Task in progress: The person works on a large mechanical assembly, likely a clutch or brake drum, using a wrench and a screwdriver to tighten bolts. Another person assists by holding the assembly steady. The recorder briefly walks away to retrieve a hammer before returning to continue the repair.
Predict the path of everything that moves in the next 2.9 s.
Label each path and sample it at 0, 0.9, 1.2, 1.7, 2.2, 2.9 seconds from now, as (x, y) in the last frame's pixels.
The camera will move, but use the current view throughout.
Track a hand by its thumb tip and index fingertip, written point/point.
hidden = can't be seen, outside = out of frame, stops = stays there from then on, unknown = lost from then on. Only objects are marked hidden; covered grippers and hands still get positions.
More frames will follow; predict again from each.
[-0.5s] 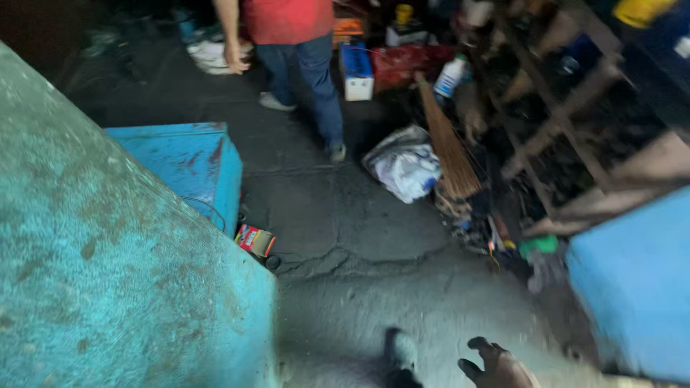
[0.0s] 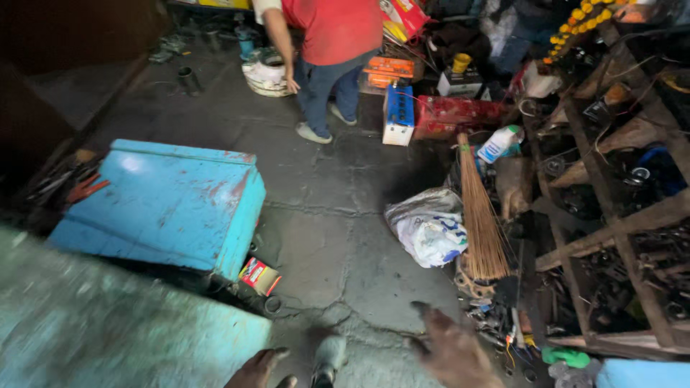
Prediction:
metal socket wrench with bar handle: hidden hidden hidden outside outside (314, 182)
left hand: (293, 374)/(287, 343) (304, 223)/(297, 187) (290, 211)/(276, 166) (298, 180)/(284, 141) (307, 109)/(274, 76) (322, 197)/(317, 200)
right hand: (410, 340)/(420, 302) (384, 247)/(398, 225) (394, 221)/(411, 191) (400, 199)/(424, 169) (446, 176)/(484, 135) (563, 196)/(593, 152)

